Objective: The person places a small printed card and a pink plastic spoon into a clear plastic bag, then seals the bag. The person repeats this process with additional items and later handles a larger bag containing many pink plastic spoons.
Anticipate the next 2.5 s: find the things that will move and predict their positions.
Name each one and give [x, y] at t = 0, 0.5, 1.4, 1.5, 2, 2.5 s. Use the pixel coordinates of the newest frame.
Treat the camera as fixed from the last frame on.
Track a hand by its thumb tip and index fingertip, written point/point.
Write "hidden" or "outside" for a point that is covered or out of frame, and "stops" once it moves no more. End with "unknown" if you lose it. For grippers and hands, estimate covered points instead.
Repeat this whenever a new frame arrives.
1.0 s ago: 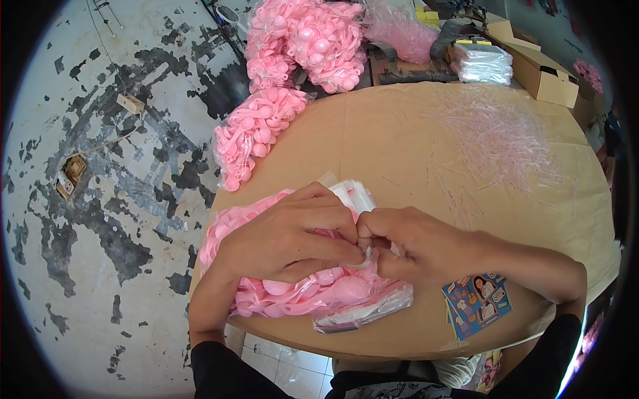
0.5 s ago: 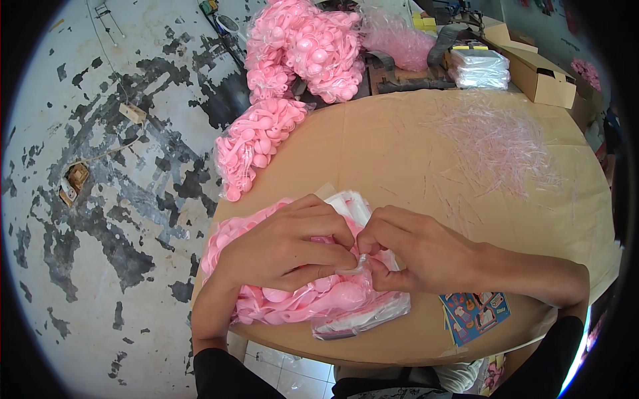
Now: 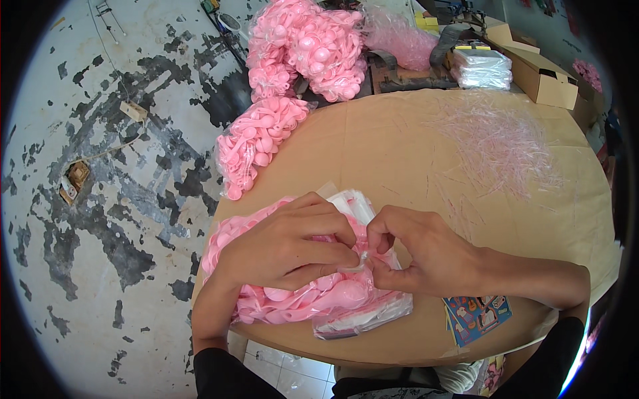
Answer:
left hand: [342, 272]/[353, 265] [343, 269]/[351, 263] [337, 270]/[352, 264] [335, 270]/[352, 264] [339, 265]/[354, 260] [348, 270]/[347, 250]
right hand: [373, 269]/[383, 247] [375, 271]/[378, 253] [375, 265]/[375, 249] [376, 271]/[372, 250] [374, 268]/[381, 251] [378, 256]/[382, 241]

